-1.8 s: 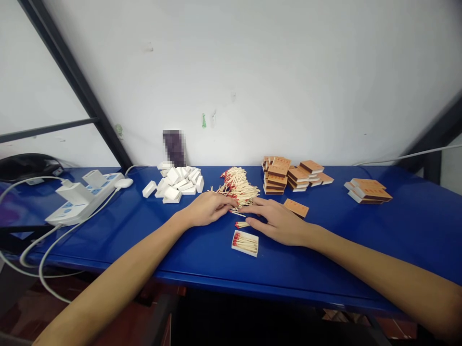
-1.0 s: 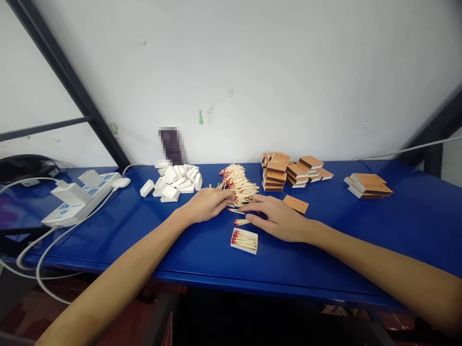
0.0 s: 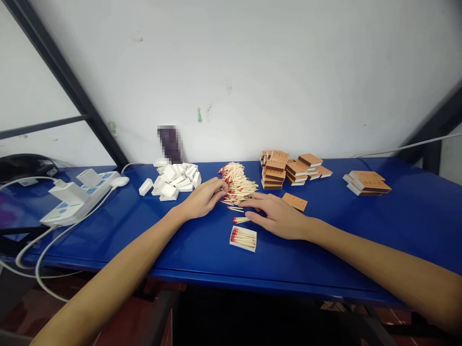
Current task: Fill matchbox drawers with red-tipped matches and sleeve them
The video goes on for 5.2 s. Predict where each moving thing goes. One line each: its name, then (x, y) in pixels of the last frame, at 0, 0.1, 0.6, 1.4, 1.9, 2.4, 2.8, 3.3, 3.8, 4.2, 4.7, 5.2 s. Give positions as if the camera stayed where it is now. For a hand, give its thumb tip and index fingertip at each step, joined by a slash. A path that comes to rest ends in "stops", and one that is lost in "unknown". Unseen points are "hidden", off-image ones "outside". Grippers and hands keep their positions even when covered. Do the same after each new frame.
left hand: (225, 191)/(226, 196) (225, 191)/(226, 195) (223, 187)/(225, 191) (220, 185)/(224, 186) (228, 200)/(233, 203) (229, 202)/(235, 203) (223, 204)/(227, 205) (220, 204)/(224, 207) (222, 206)/(227, 208) (222, 207)/(227, 208) (215, 205)/(221, 206) (219, 205)/(223, 206)

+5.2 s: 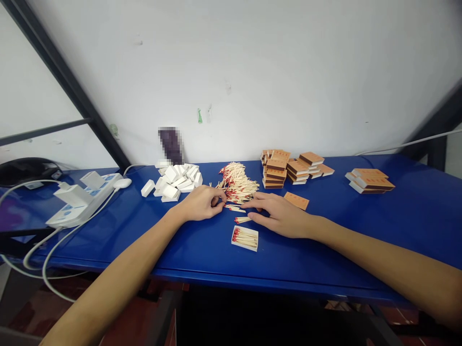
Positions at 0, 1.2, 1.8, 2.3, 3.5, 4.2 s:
left hand: (221, 205)/(224, 206) (231, 214)/(237, 217) (244, 223)/(239, 216) (241, 219)/(238, 217) (237, 221)/(240, 215) (232, 215)/(238, 215)
right hand: (249, 213)/(240, 209) (248, 216)/(244, 213) (248, 215)/(250, 217) (246, 215)/(242, 214) (247, 215)/(243, 218) (254, 216)/(247, 221)

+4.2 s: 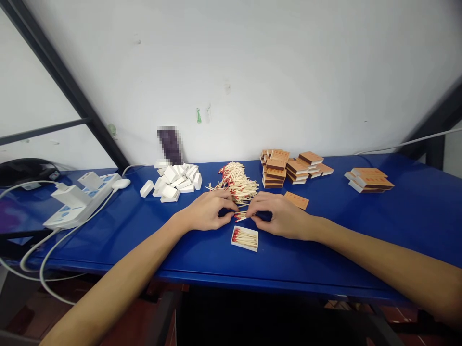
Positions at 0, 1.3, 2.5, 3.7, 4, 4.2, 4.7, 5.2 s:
small bunch of red-tipped matches: (242, 215) (245, 214) (247, 215) (244, 230) (244, 229) (245, 231) (243, 230) hidden
left hand: (232, 215)/(238, 215) (243, 220)/(241, 217) (238, 216)/(235, 215) (244, 246)/(233, 229) (245, 245)/(235, 228) (245, 244)/(234, 228) (237, 232)/(229, 225) (238, 241)/(226, 223)
right hand: (254, 216)/(247, 221) (250, 215)/(242, 214) (250, 215)/(245, 218) (249, 231)/(245, 239) (247, 231)/(245, 239) (247, 234)/(246, 239) (252, 231)/(254, 236) (256, 229)/(258, 233)

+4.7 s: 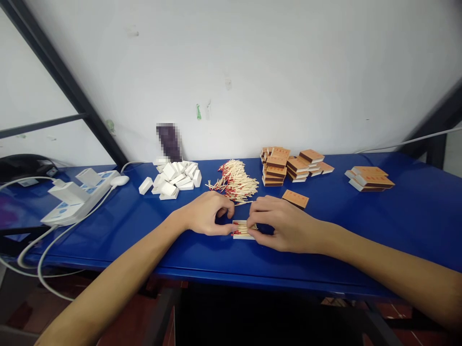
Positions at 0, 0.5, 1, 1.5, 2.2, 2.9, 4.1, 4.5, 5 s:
orange matchbox sleeve: (295, 199) (295, 199) (295, 199) (295, 199) (287, 210) (280, 221) (269, 225) (267, 225) (261, 224)
left hand: (236, 230)/(229, 223) (237, 238)/(225, 221) (242, 229)/(225, 222) (244, 227)/(226, 223) (243, 220)/(226, 223) (246, 237)/(253, 220) (246, 231)/(252, 224) (249, 232)/(251, 222) (250, 242)/(254, 218)
right hand: (252, 229)/(253, 234) (255, 226)/(257, 231) (250, 224)/(252, 230) (249, 225)/(249, 230) (261, 204)/(263, 209) (292, 228)/(281, 217) (280, 237)/(268, 222) (278, 235)/(268, 222) (267, 236)/(263, 223)

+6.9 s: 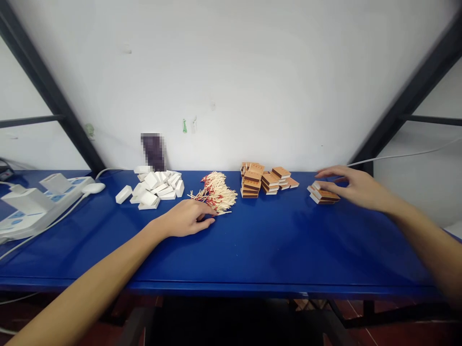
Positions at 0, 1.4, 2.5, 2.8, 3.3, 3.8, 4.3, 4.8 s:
orange matchbox sleeve: hidden (252, 213) (257, 203) stops
left hand: (212, 221)/(217, 219) (184, 188)/(186, 182) (224, 230)/(225, 229) (211, 218)/(208, 214) (209, 217)/(211, 216) (209, 218)/(214, 217) stops
right hand: (319, 183)/(314, 180) (262, 217)/(254, 212) (235, 221)/(230, 220) (235, 222)/(225, 216) (235, 222)/(225, 216) (235, 222)/(223, 218) stops

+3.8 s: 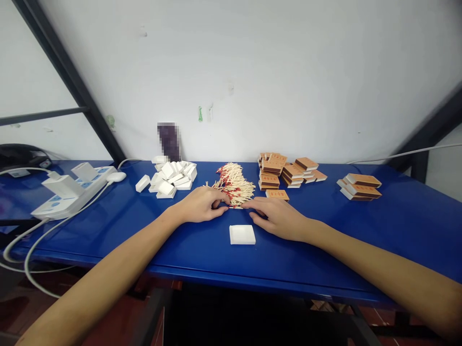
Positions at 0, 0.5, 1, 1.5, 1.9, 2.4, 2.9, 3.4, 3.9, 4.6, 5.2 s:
few red-tipped matches: (235, 208) (236, 212) (237, 213) (237, 213) (238, 214) (239, 215) (241, 215) (241, 216) stops
left hand: (225, 208)/(229, 208) (225, 209)/(230, 208) (226, 211)/(229, 211) (226, 212)/(227, 213) (224, 214)/(228, 215) (225, 215)/(229, 217) (229, 217)/(231, 218) (225, 214)/(235, 212) (229, 215)/(237, 214) (228, 215)/(239, 214) (225, 212)/(244, 212)
right hand: (252, 214)/(240, 209) (250, 214)/(241, 214) (252, 214)/(240, 211) (251, 214)/(239, 208) (251, 214)/(245, 213) (252, 212)/(245, 214) (252, 210)/(253, 214) (253, 215)/(255, 218) (250, 215)/(252, 219) (252, 211)/(247, 216) (249, 210)/(246, 213)

